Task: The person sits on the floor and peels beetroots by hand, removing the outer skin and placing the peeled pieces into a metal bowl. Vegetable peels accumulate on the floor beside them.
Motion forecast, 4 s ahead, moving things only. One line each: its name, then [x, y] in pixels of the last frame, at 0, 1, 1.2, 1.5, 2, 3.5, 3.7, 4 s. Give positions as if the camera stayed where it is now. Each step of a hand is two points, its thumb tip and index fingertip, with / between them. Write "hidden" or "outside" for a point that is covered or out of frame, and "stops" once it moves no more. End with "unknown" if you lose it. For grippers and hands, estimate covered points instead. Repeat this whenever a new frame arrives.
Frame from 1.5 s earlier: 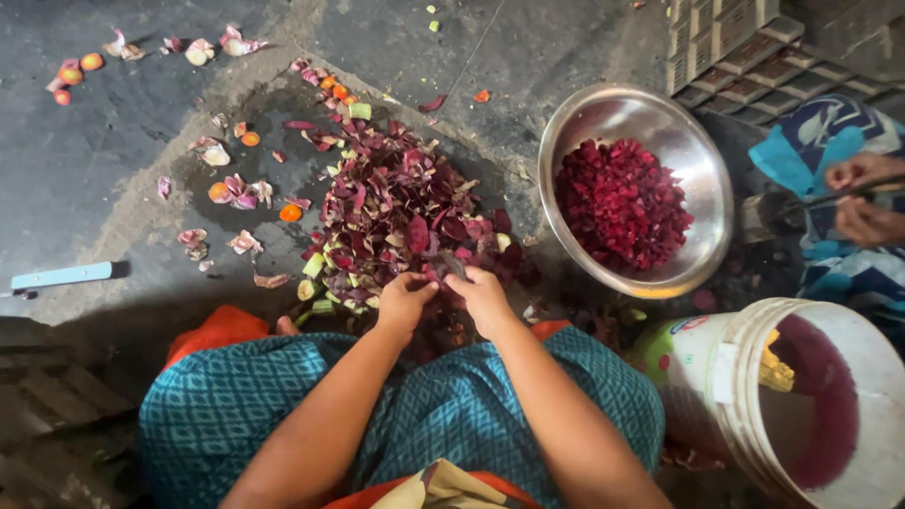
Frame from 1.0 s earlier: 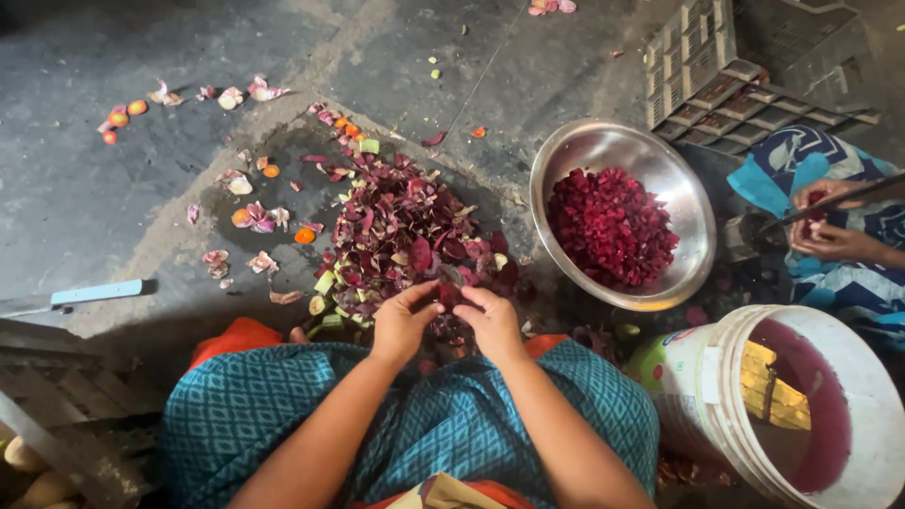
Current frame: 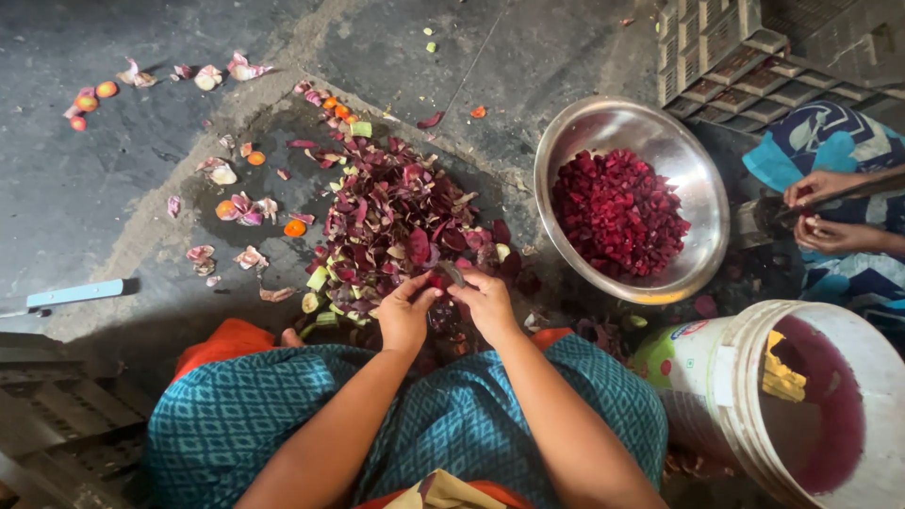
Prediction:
small dark red beetroot piece: [438, 281] [434, 283] [432, 282] [454, 298] [440, 284] [432, 288] [433, 288] [444, 279]
left hand: [439, 290]/[431, 275] [430, 276]/[424, 274] [430, 283]/[428, 279] [439, 307]/[449, 295] [433, 285]/[433, 276] [431, 278]/[429, 270] [428, 281]/[427, 276] [436, 283]/[439, 274]
right hand: [451, 288]/[448, 278] [450, 272]/[444, 267] [447, 282]/[442, 281] [451, 318]/[451, 297] [445, 300]/[450, 275] [448, 287]/[451, 269] [450, 288]/[450, 273] [452, 303]/[456, 271]

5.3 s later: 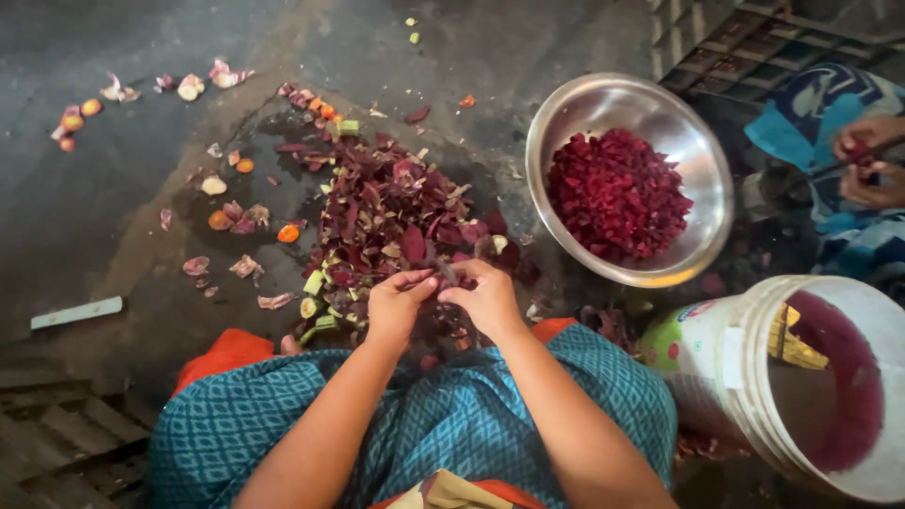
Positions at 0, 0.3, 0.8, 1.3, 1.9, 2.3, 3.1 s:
small dark red beetroot piece: [437, 281] [430, 277] [448, 282] [443, 280] [449, 276] [447, 275] [469, 305]
left hand: [432, 281]/[432, 271] [426, 275]/[426, 271] [429, 279]/[431, 270] [435, 278]/[436, 270] [434, 279]/[435, 269] [442, 279]/[440, 270] [463, 312]/[465, 307]
right hand: [442, 297]/[446, 275] [435, 291]/[438, 268] [442, 301]/[445, 279] [444, 293]/[449, 273] [443, 295]/[445, 269] [450, 285]/[452, 265] [479, 324]/[471, 303]

